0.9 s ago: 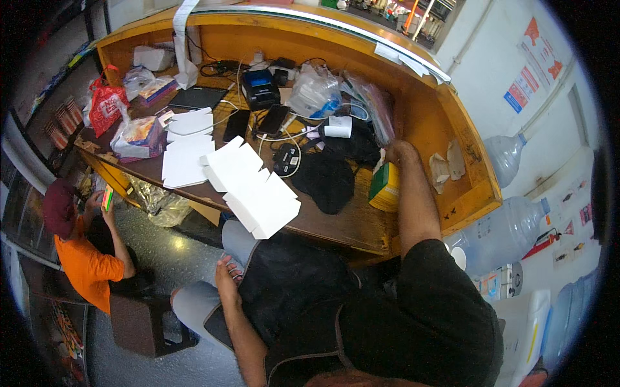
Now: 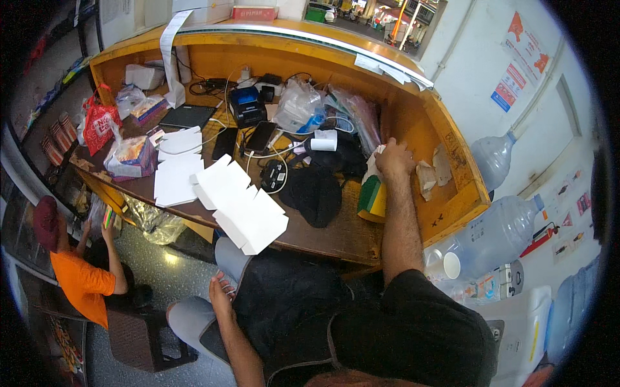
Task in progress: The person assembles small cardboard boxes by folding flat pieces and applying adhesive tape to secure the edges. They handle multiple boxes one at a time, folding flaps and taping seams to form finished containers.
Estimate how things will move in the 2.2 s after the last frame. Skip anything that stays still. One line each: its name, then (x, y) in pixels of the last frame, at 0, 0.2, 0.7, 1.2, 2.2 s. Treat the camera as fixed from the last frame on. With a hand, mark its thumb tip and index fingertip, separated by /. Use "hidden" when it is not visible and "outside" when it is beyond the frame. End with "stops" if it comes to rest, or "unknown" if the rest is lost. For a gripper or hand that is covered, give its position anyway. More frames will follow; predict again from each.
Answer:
yellow, green and white carton: (375, 189) (372, 185) (387, 178) stops
flat white cardboard box blank: (240, 205) (240, 205) (240, 205) (233, 201) (242, 177)
right hand: (378, 155)/(392, 144) (375, 151)/(391, 140) (285, 183)/(293, 170) (265, 221)/(271, 198) (263, 175)/(263, 163)

